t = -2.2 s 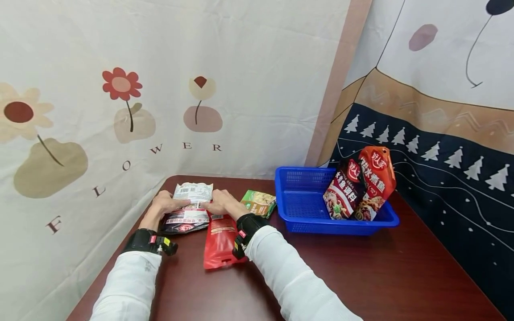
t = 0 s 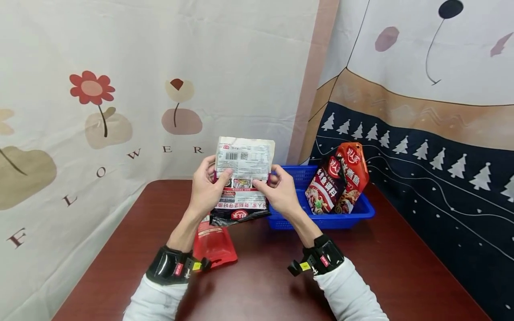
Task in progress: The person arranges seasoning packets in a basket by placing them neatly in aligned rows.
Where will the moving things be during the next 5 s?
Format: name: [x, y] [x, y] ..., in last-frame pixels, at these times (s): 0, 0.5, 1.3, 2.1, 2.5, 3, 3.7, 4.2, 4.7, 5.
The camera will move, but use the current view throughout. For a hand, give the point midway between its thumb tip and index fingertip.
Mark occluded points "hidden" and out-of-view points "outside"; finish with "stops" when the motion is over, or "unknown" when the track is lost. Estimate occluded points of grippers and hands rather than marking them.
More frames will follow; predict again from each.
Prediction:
black, purple and white fish seasoning packet: [243, 179] [249, 180] [261, 209] [256, 203] [250, 171] [252, 151] [264, 159] [271, 165] [253, 188] [250, 190]
left hand: [228, 163] [233, 168] [249, 205] [246, 202] [233, 180] [234, 168] [246, 174] [232, 165] [241, 173] [241, 171]
right hand: [256, 175] [264, 174] [266, 199] [270, 186] [299, 153] [277, 160] [272, 165] [282, 164] [267, 183] [264, 185]

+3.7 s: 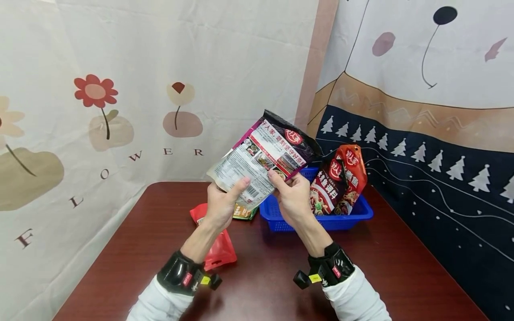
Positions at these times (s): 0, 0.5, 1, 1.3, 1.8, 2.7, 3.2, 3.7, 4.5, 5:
black, purple and white fish seasoning packet: [264, 160] [271, 166] [254, 188] [250, 190] [249, 191] [247, 196] [236, 184] [218, 171] [228, 170] [233, 166]
left hand: [247, 175] [233, 166] [241, 173] [242, 172] [240, 170] [241, 179] [225, 170] [206, 159] [221, 158] [232, 156]
right hand: [272, 166] [281, 165] [267, 184] [264, 186] [262, 188] [259, 190] [252, 177] [222, 204] [241, 195] [240, 194]

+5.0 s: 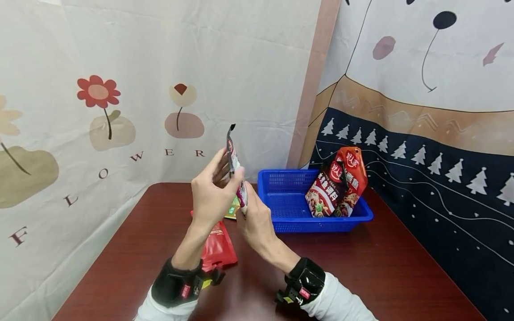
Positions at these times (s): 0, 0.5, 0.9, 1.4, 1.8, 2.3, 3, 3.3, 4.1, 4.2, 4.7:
black, purple and white fish seasoning packet: [236, 168] [262, 158] [275, 151] [272, 154] [269, 158] [266, 159] [264, 160] [263, 160] [269, 172] [271, 173] [274, 177]
left hand: [235, 157] [236, 159] [231, 157] [240, 166] [247, 172] [248, 173] [246, 171] [245, 171] [250, 180] [251, 182] [252, 187]
right hand: [242, 195] [252, 186] [265, 177] [265, 184] [262, 187] [261, 188] [264, 187] [271, 175] [296, 158] [299, 157] [302, 165]

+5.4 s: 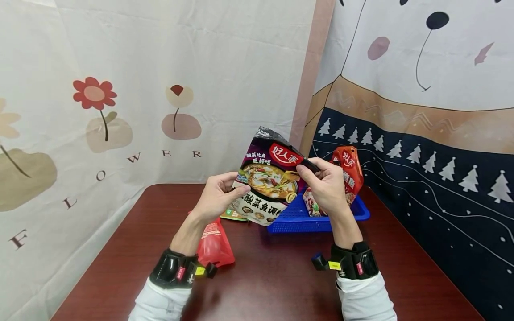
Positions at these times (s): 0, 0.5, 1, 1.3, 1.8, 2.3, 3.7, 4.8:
black, purple and white fish seasoning packet: [271, 177] [272, 179] [282, 172] [294, 162] [305, 168] [305, 176] [297, 187] [295, 183]
left hand: [249, 188] [253, 187] [257, 180] [261, 181] [279, 209] [280, 221] stops
right hand: [300, 168] [301, 166] [313, 159] [325, 153] [329, 154] [323, 160] [312, 172] [309, 160]

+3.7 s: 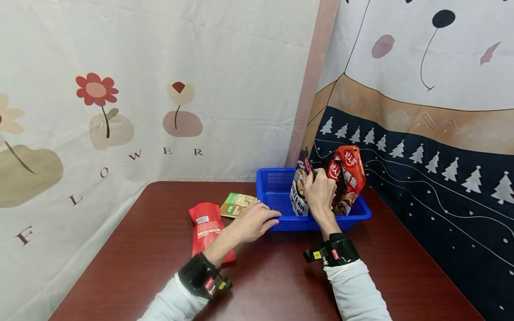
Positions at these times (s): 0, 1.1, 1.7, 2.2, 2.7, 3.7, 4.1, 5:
red dried chili pouch: [208, 231] [208, 231] [208, 231] [208, 231] [208, 231] [209, 230] [209, 232] [210, 210]
left hand: [281, 221] [281, 222] [281, 214] [244, 189] [214, 194] [204, 209] [207, 212] [202, 187]
right hand: [314, 171] [312, 160] [310, 155] [290, 157] [242, 184] [211, 219] [210, 234] [214, 208]

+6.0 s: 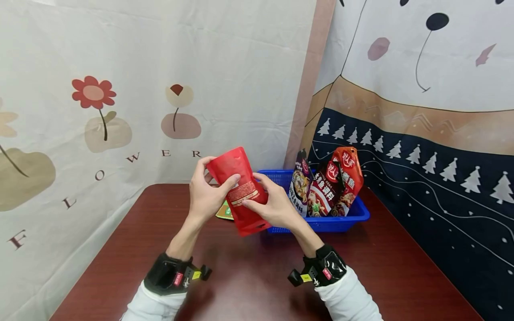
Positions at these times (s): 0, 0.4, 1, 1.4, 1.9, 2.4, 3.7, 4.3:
red dried chili pouch: [240, 191] [246, 190] [250, 195] [250, 196] [251, 179] [261, 168] [281, 182] [299, 165]
left hand: [227, 168] [231, 167] [241, 183] [242, 193] [239, 181] [242, 180] [262, 202] [267, 204]
right hand: [246, 189] [252, 188] [261, 198] [262, 200] [278, 169] [305, 153] [305, 159] [329, 151]

